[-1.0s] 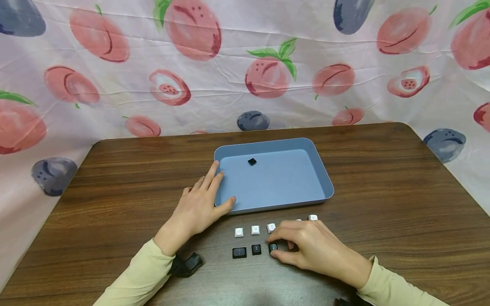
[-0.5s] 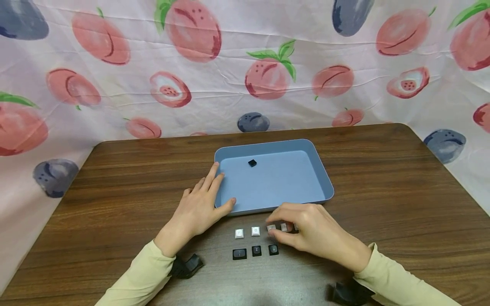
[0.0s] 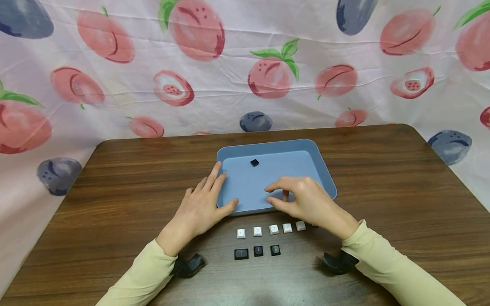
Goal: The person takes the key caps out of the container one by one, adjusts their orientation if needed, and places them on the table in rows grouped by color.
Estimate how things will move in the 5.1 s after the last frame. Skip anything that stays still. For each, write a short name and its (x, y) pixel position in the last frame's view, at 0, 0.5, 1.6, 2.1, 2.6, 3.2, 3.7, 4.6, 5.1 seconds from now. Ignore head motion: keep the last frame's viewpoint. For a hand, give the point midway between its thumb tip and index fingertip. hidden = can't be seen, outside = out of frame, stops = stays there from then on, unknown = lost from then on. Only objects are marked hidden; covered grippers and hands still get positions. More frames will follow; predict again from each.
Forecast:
black keycap: (255, 162) (255, 162) (256, 167) (268, 175) (278, 183) (281, 181) (283, 179) (282, 187) (287, 208)
right hand: (258, 197) (252, 175) (247, 171) (260, 176) (266, 183) (268, 184) (272, 180) (272, 190) (277, 209)

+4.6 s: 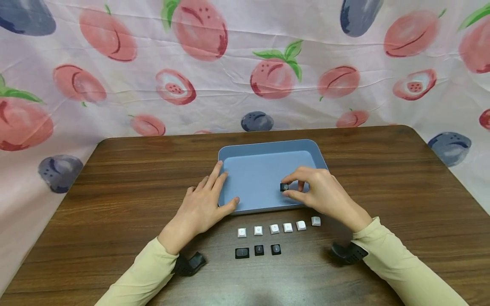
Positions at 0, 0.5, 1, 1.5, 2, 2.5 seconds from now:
black keycap: (284, 187) (289, 207) (290, 234) (290, 241) stops
right hand: (274, 189) (278, 209) (279, 234) (279, 241) (279, 237) (278, 203)

